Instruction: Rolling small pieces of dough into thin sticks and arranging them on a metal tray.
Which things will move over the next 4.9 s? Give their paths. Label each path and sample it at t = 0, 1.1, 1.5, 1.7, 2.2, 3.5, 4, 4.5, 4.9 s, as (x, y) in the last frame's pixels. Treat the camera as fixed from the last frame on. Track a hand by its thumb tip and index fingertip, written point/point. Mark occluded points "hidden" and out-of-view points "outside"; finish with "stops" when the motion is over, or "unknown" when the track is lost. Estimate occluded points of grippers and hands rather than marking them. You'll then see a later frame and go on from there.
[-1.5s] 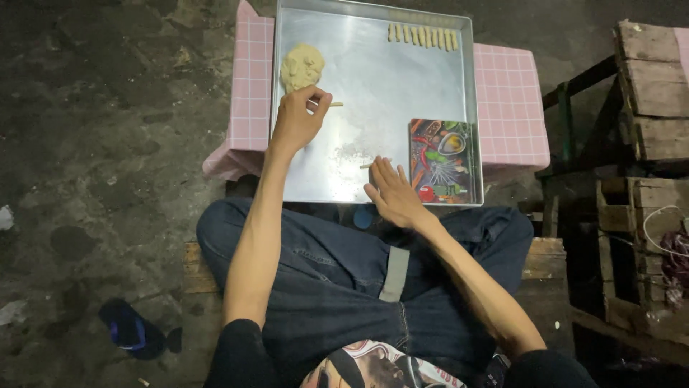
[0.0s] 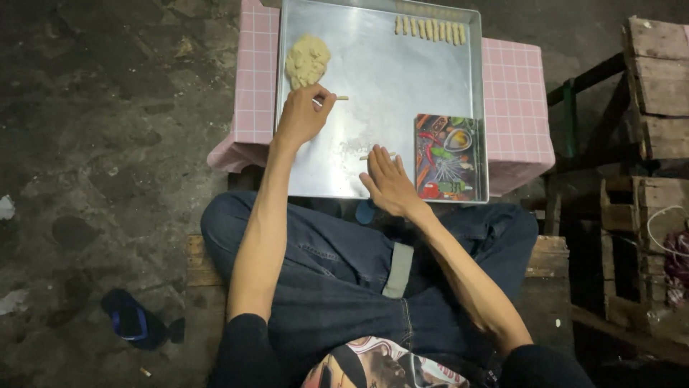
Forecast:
thin dough stick: (374, 157) (377, 168) (379, 172) (373, 163) (367, 158) (374, 156) (380, 159) (379, 157) (383, 148)
left hand: (336, 97)/(334, 99) (337, 112)/(335, 113) (372, 173)/(369, 169) (362, 159)/(360, 158) (363, 160)/(361, 158) (364, 158)/(365, 152) (371, 156)/(368, 157) (363, 156)/(363, 153) (371, 151)/(372, 147)
right hand: (357, 175)/(369, 155) (366, 174)/(376, 145) (388, 174)/(388, 173) (386, 167)/(383, 164) (372, 161)/(370, 160) (386, 162)/(383, 158) (391, 162)/(392, 161) (394, 160)/(393, 160) (398, 154)/(395, 151)

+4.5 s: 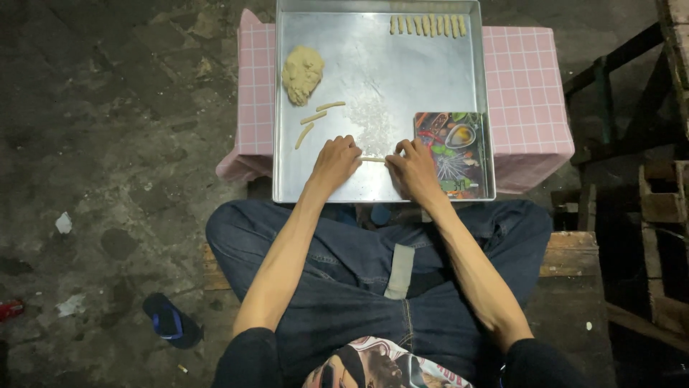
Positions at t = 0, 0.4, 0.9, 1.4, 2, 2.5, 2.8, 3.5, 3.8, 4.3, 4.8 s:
thin dough stick: (374, 160) (375, 151) (381, 143) (380, 152) (387, 151) (390, 155) (390, 151) stops
left hand: (358, 160)/(359, 157) (362, 155)/(363, 151) (372, 136)/(372, 131) (375, 136)/(377, 126) (388, 146)/(389, 142) (386, 154)/(388, 148) (385, 155)/(393, 146) (392, 148)/(391, 141) stops
right hand: (388, 162)/(387, 162) (391, 156)/(387, 153) (393, 153)/(393, 142) (392, 150)/(394, 138) (393, 146)/(391, 140) (395, 146)/(393, 145) (398, 147)/(393, 142) (397, 148)/(395, 144) (397, 148)/(395, 142) (396, 148)/(395, 146) (392, 152)/(392, 145)

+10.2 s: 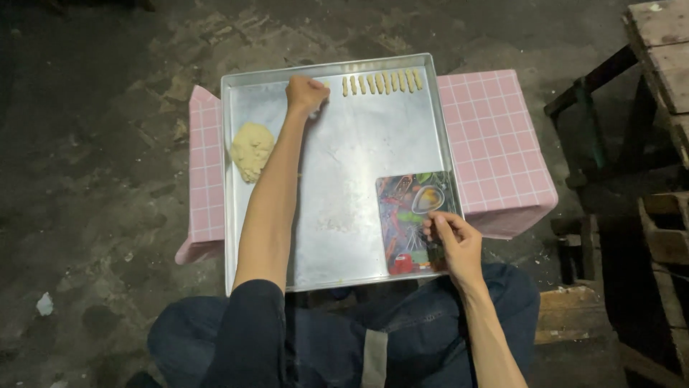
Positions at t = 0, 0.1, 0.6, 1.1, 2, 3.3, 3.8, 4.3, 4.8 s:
thin dough stick: hidden hidden hidden hidden (295, 182) (406, 229) (414, 205) (412, 202) (330, 243)
left hand: (323, 92)/(321, 87) (323, 90)/(326, 89) (317, 80)/(320, 83) (319, 86)/(326, 90) (292, 179)/(291, 172) (330, 230)/(332, 221) (307, 221)/(311, 214) (306, 220)/(309, 214) (287, 211)/(291, 205)
right hand: (438, 216)/(430, 214) (435, 218)/(425, 217) (429, 221)/(419, 222) (426, 223)/(415, 222) (429, 224)/(420, 223) (431, 220)/(431, 205) (424, 210)/(424, 198) (414, 195)/(415, 194) (344, 233)/(339, 231)

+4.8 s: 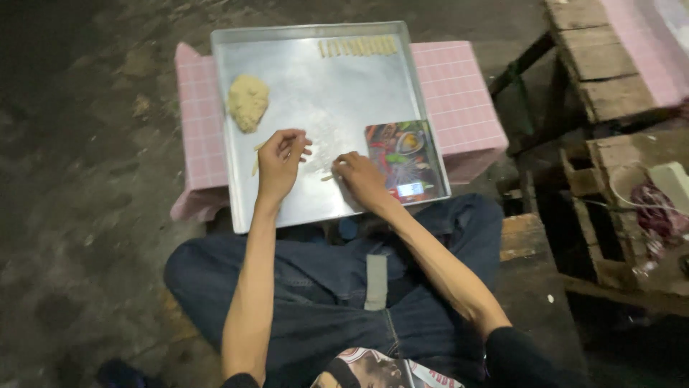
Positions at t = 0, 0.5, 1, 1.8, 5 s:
left hand: (303, 135)/(303, 134) (258, 126)/(263, 124) (264, 127)/(267, 126) (256, 136)/(248, 126) unknown
right hand: (339, 175)/(335, 174) (312, 196)/(325, 172) (284, 114)/(306, 93) (323, 199)/(333, 175) (304, 147)/(319, 120)

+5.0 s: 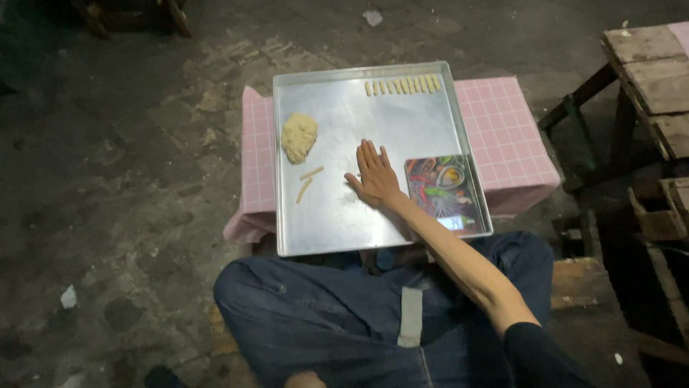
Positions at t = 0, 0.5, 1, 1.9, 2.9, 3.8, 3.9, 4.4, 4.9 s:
right hand: (343, 176)/(359, 152) (361, 221)/(374, 197) (341, 140)/(358, 120) (342, 186)/(358, 164) (384, 196)/(382, 193) (390, 188)/(386, 182) (390, 187)/(385, 179) (387, 186)/(388, 181) (384, 185)/(381, 183)

